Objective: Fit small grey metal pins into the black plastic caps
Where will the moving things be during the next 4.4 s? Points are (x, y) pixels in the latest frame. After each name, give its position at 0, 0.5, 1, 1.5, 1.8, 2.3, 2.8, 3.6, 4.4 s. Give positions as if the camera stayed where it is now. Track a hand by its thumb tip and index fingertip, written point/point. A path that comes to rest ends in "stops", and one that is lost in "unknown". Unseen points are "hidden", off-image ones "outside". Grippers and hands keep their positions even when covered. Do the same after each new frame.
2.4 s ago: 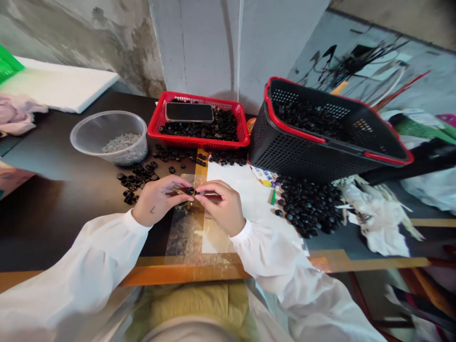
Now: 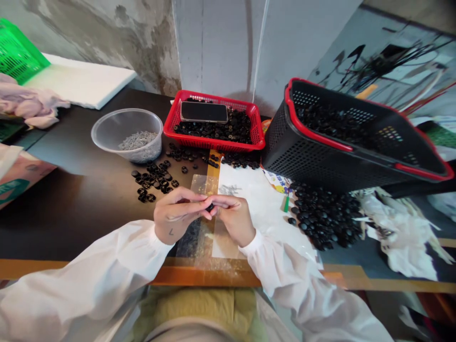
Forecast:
black plastic cap: (210, 207) (207, 206) (213, 208) (295, 194) (306, 196) (269, 235) (288, 207) hidden hidden
right hand: (205, 208)/(205, 200) (204, 212)/(205, 197) (206, 207)/(206, 200) (285, 192)/(284, 180) (307, 199)/(305, 190) (269, 229)/(258, 227) (291, 210)/(282, 202) (279, 196)/(271, 182) (244, 173)/(241, 168)

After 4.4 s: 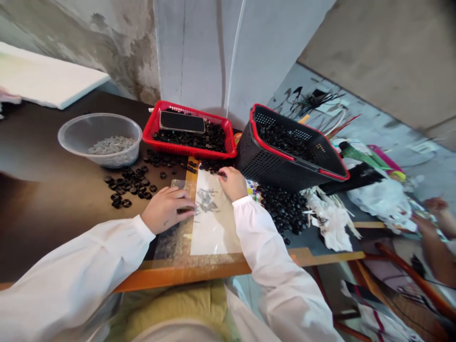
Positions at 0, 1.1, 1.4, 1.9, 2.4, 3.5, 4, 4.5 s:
small black plastic insert: hidden (202, 185) (199, 189) (196, 193) (192, 196) (190, 197) (194, 193) (194, 195)
black plastic cap: hidden hidden hidden hidden hidden hidden (168, 176) (185, 194)
left hand: (195, 211)/(196, 207) (187, 216)/(189, 214) (189, 216)/(185, 216) (184, 200)/(186, 197) (188, 199)/(185, 198) (180, 191)/(177, 181) (173, 180)/(174, 175) (187, 197)/(186, 188)
right hand: (220, 177)/(218, 173) (200, 188)/(199, 184) (196, 193)/(196, 188) (193, 197)/(194, 190) (188, 200)/(189, 194) (189, 201)/(189, 197) (191, 198)/(194, 191) (190, 197)/(191, 194)

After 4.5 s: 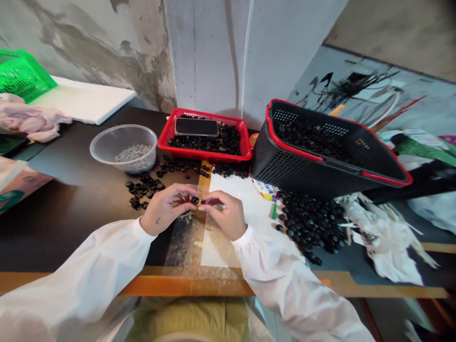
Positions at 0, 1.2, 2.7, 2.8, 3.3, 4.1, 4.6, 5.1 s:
black plastic cap: (195, 200) (197, 207) (199, 209) (201, 207) (299, 193) hidden hidden hidden
left hand: (196, 204)/(196, 194) (195, 209)/(198, 204) (199, 215)/(201, 200) (197, 213)/(200, 199) (183, 199)/(191, 197) (181, 199)/(186, 201) (165, 177)/(167, 171) (206, 203)/(207, 202)
right hand: (199, 204)/(201, 201) (194, 211)/(204, 208) (197, 211)/(197, 206) (198, 211)/(196, 205) (298, 195)/(294, 186) (319, 262)/(319, 259) (292, 197)/(289, 191) (228, 180)/(228, 174)

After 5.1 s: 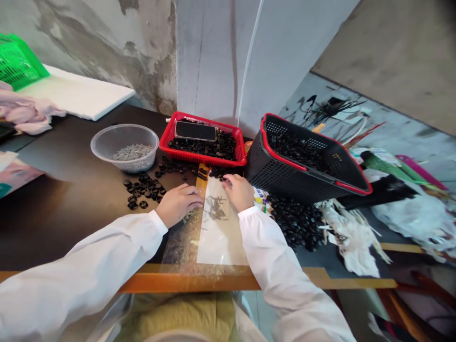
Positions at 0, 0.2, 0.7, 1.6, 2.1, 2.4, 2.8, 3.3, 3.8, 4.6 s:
small black plastic insert: (222, 179) (222, 180) (210, 183) (203, 190) (203, 191) (201, 194) (207, 187) (204, 190) (203, 190) (201, 195)
left hand: (203, 204)/(204, 203) (201, 200)/(199, 203) (198, 188)/(197, 189) (198, 193)/(199, 192) (199, 194)/(198, 185) (198, 196)/(200, 186) (189, 181)/(185, 172) (191, 182)/(192, 176) (160, 190)/(164, 183) (194, 200)/(195, 192)
right hand: (224, 183)/(223, 177) (221, 182)/(220, 178) (211, 184)/(208, 180) (203, 192)/(200, 187) (205, 193)/(201, 188) (203, 196)/(199, 190) (207, 190)/(206, 185) (204, 192)/(204, 187) (205, 193)/(203, 187) (199, 199)/(198, 192)

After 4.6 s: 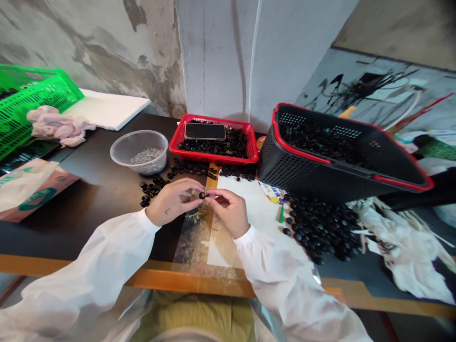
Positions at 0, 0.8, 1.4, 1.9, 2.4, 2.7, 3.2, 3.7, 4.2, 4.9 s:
black plastic cap: (202, 196) (203, 197) (204, 198) (202, 197) (204, 203) (210, 200) (208, 204) (206, 207) stops
left hand: (202, 200)/(203, 193) (201, 201)/(204, 193) (203, 202)/(203, 193) (203, 201)/(202, 193) (201, 203)/(206, 196) (198, 197)/(198, 187) (208, 209)/(207, 195) (205, 211)/(209, 201) (208, 214)/(212, 202) (202, 212)/(211, 206)
right hand: (207, 199)/(206, 192) (208, 199)/(204, 194) (207, 200)/(207, 188) (206, 200)/(203, 194) (204, 207)/(201, 194) (209, 202)/(206, 196) (208, 204)/(203, 199) (205, 209)/(204, 199) (209, 206)/(209, 215) (208, 213)/(205, 218)

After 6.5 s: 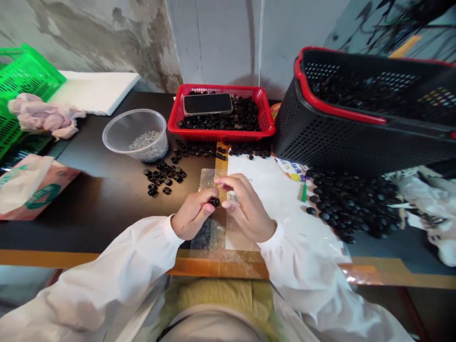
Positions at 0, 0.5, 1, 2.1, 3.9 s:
black plastic cap: (214, 201) (233, 197) (329, 190) hidden hidden
left hand: (213, 206)/(215, 210) (195, 183)/(206, 199) (189, 184)/(199, 202) (222, 180)/(225, 178) (189, 172)/(185, 168)
right hand: (219, 201)/(211, 189) (226, 204)/(234, 196) (319, 189)/(319, 186) (230, 159)/(229, 157) unknown

